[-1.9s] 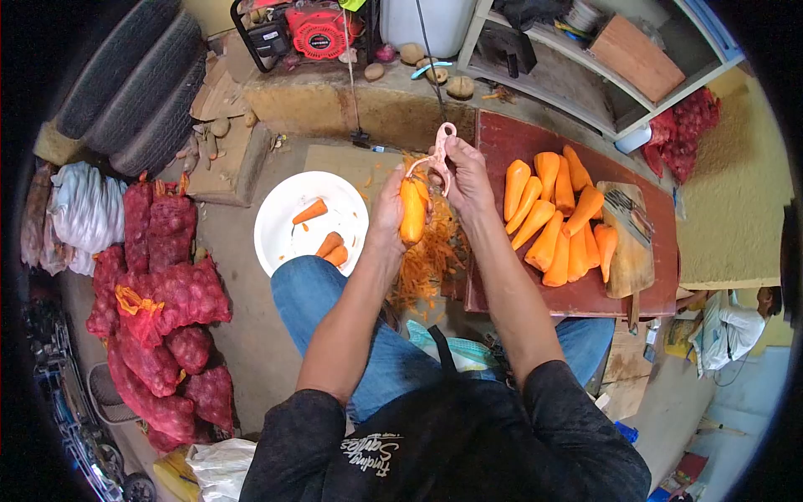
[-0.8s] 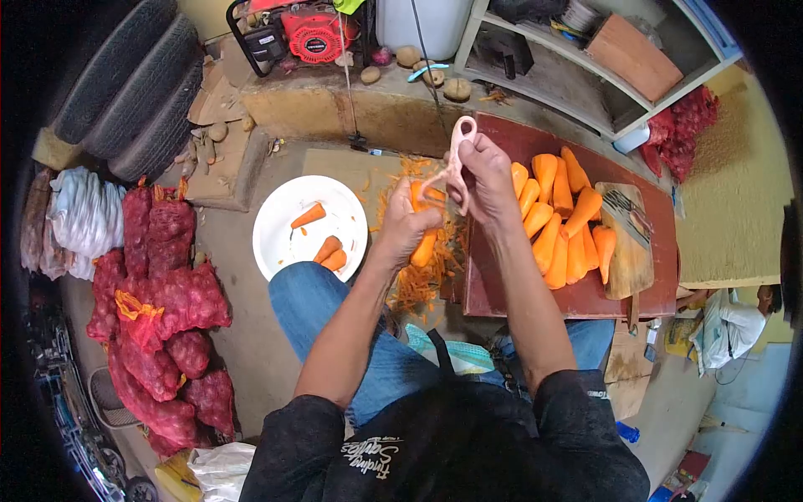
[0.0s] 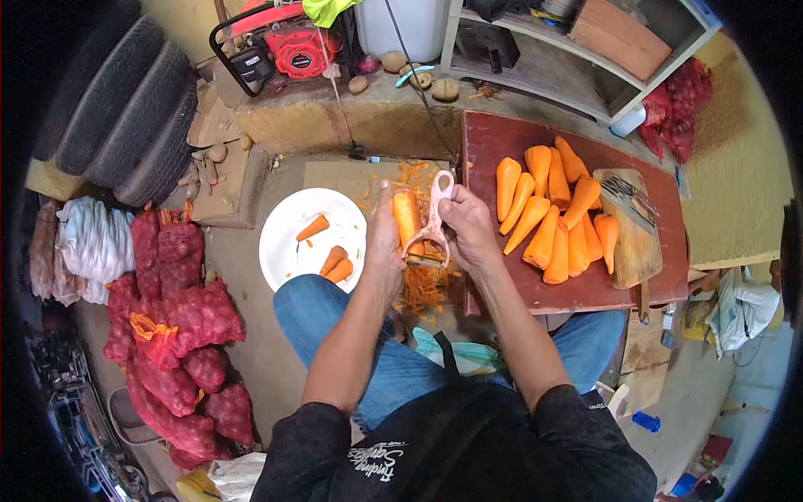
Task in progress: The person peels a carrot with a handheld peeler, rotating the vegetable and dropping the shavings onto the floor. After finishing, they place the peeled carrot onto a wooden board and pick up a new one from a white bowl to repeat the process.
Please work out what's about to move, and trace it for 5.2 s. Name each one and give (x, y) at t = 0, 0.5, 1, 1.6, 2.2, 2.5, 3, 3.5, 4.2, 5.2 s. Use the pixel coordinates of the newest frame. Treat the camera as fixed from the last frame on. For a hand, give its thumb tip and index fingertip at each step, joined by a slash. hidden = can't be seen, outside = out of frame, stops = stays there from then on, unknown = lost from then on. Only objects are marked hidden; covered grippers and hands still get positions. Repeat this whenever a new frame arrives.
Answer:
pink Y-shaped peeler: (434, 223) (453, 159) (451, 174) (432, 211) (437, 236) (418, 214) (446, 152) (458, 173) (446, 161) (413, 199)
carrot: (406, 220) (406, 225) (416, 235) (407, 233) (410, 228) (399, 222) (410, 232) (405, 229) (419, 241) (399, 221)
left hand: (381, 182)/(408, 193) (382, 179)/(405, 191) (402, 189)/(423, 202) (386, 177)/(415, 196) (377, 178)/(409, 192) (366, 173)/(404, 187) (379, 177)/(420, 191) (370, 179)/(413, 190) (390, 183)/(429, 198) (367, 175)/(405, 185)
right hand: (442, 198)/(435, 191) (465, 137)/(459, 137) (464, 153)/(458, 153) (444, 183)/(434, 181) (448, 213)/(440, 206) (426, 186)/(412, 181) (459, 127)/(454, 128) (472, 147)/(465, 149) (460, 139)/(455, 142) (421, 173)/(416, 172)

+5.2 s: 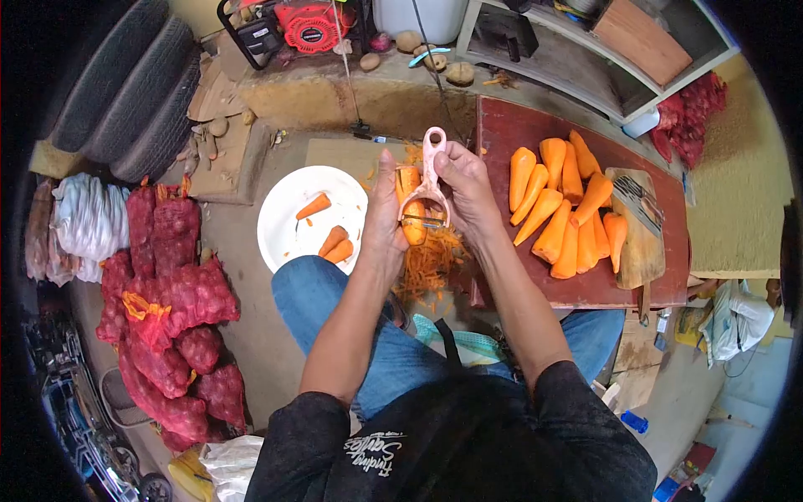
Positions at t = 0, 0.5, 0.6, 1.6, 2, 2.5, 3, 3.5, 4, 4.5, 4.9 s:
pink Y-shaped peeler: (429, 182) (439, 199) (441, 190) (447, 199) (445, 147) (441, 208) (476, 159) (449, 176) (469, 199) (483, 149) (456, 189)
carrot: (412, 205) (420, 207) (417, 210) (427, 213) (421, 216) (418, 207) (419, 209) (422, 214) (417, 207) (421, 211) (427, 217)
left hand: (380, 153)/(420, 167) (391, 156)/(431, 170) (391, 155)/(433, 172) (395, 157)/(439, 173) (391, 156)/(431, 174) (389, 154)/(423, 169) (389, 158)/(426, 174) (405, 156)/(442, 176) (389, 154)/(422, 169) (399, 155)/(432, 176) (407, 157)/(439, 179)
right hand: (440, 156)/(434, 154) (450, 175)/(439, 172) (453, 164)/(441, 162) (459, 175)/(446, 166) (456, 121)/(451, 129) (452, 184)/(443, 174) (490, 138)/(484, 136) (464, 152)/(455, 155) (486, 177)/(475, 170) (502, 136)/(497, 134) (472, 169)/(460, 161)

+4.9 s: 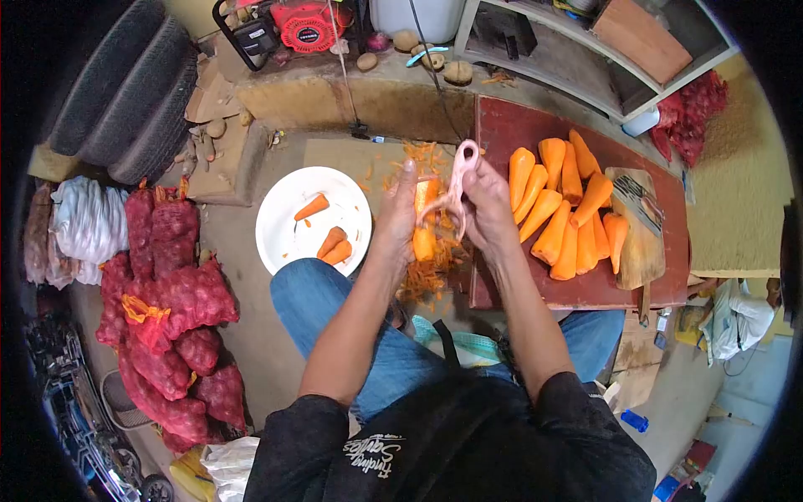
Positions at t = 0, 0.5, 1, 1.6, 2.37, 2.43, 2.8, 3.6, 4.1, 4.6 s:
pink Y-shaped peeler: (454, 192) (460, 215) (478, 149) (468, 140) (456, 159) (455, 160) (486, 163) (453, 214) (480, 167) (488, 226)
carrot: (425, 220) (416, 210) (418, 214) (422, 218) (424, 217) (425, 218) (422, 216) (426, 215) (407, 208) (405, 208)
left hand: (404, 159)/(437, 181) (388, 156)/(425, 174) (392, 158)/(430, 177) (394, 158)/(440, 184) (399, 159)/(442, 184) (401, 160)/(444, 185) (399, 161)/(439, 182) (410, 161)/(445, 181) (385, 155)/(423, 173) (397, 164)/(415, 173)
right hand: (470, 171)/(458, 163) (472, 191)/(464, 186) (494, 129)/(488, 126) (484, 125)/(479, 125) (472, 136)/(461, 141) (472, 136)/(462, 141) (500, 144)/(493, 147) (462, 198)/(455, 181) (491, 148)/(489, 144) (507, 205)/(497, 196)

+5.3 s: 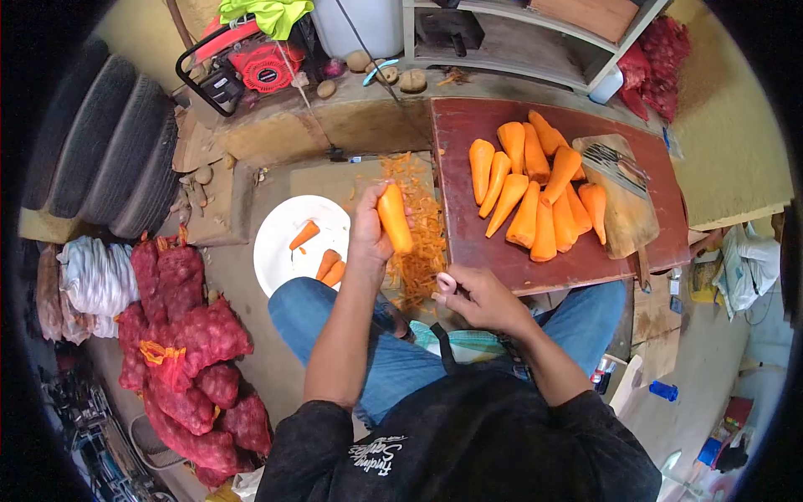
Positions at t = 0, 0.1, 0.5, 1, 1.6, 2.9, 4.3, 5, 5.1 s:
pink Y-shaped peeler: (445, 284) (458, 285) (510, 283) (516, 278) (465, 275) (454, 266) (385, 230) (397, 224) (394, 224)
carrot: (394, 218) (412, 218) (504, 194) (533, 196) stops
carrot: (326, 264) (326, 264) (326, 264) (326, 264) hidden (330, 262) (383, 220) (388, 222) (390, 220)
left hand: (379, 183)/(393, 181) (401, 184)/(405, 182) (515, 169)/(494, 147) (522, 195)/(519, 181) (308, 173)/(306, 158) (329, 265)/(318, 261) (352, 196)/(379, 196) (357, 194)/(383, 193) (359, 193)/(385, 192)
right hand: (441, 297)/(450, 290) (454, 301)/(462, 294) (516, 277)/(516, 273) (520, 273)/(520, 271) (472, 261)/(474, 260) (460, 247)/(466, 248) (389, 225)/(386, 209) (399, 214)/(395, 195) (395, 216)/(388, 196)

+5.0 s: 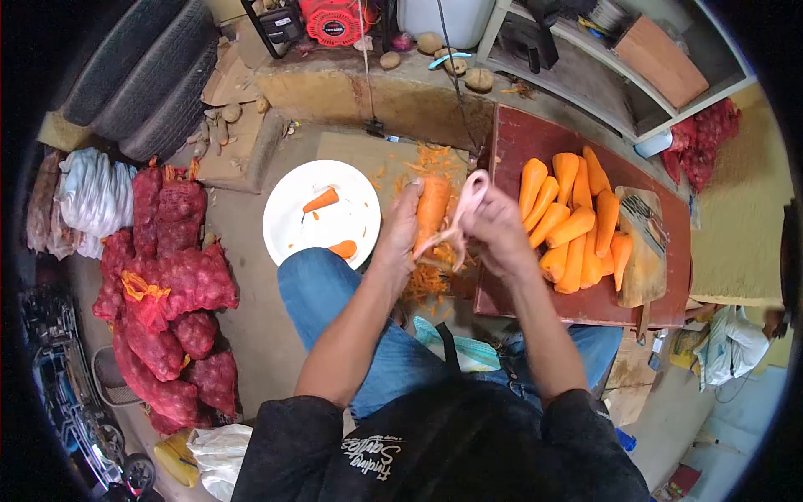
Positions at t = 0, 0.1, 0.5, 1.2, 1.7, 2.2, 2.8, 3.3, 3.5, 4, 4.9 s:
pink Y-shaped peeler: (458, 223) (455, 223) (481, 170) (475, 201) (475, 206) (489, 149) (484, 168) (455, 201) (465, 154) (496, 173) (464, 226)
left hand: (417, 178)/(441, 185) (420, 178)/(444, 185) (419, 183)/(438, 194) (403, 176)/(431, 183) (401, 175)/(434, 181) (416, 181)/(441, 188) (411, 181)/(439, 191) (413, 172)/(433, 180) (410, 175)/(434, 185) (415, 177)/(433, 184) (409, 167)/(431, 180)
right hand: (465, 214)/(462, 193) (461, 216)/(455, 192) (492, 157)/(489, 153) (481, 192)/(484, 175) (487, 193)/(487, 179) (500, 138)/(504, 132) (494, 160)/(494, 151) (466, 187)/(463, 172) (477, 140)/(476, 133) (505, 162)/(505, 152) (476, 211)/(473, 193)

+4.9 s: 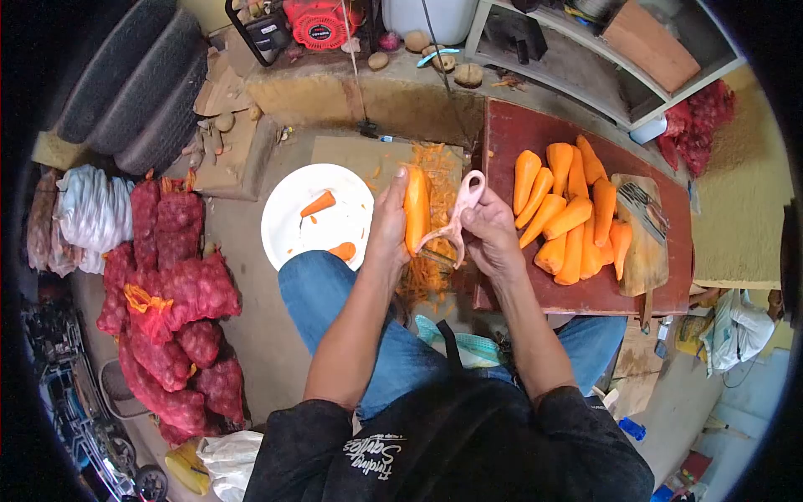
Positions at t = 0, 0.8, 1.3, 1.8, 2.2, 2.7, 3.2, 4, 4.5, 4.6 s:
pink Y-shaped peeler: (457, 222) (455, 186) (462, 220) (479, 180) (468, 162) (465, 192) (458, 229) (465, 199) (459, 226) (463, 200)
carrot: (415, 208) (420, 220) (417, 215) (415, 220) (417, 228) (423, 229) (422, 220) (423, 233) stops
left hand: (399, 166)/(422, 178) (407, 172)/(427, 183) (396, 168)/(419, 178) (396, 173)/(418, 189) (407, 181)/(431, 195) (412, 179)/(434, 190) (402, 177)/(430, 189) (413, 182)/(432, 198) (411, 175)/(439, 188) (411, 180)/(438, 197)
right hand: (467, 206)/(464, 188) (464, 171)/(461, 163) (472, 209)/(467, 191) (490, 169)/(489, 162) (479, 151)/(475, 146) (476, 177)/(470, 165) (466, 217)/(462, 198) (477, 183)/(473, 173) (471, 214)/(460, 200) (474, 186)/(466, 173)

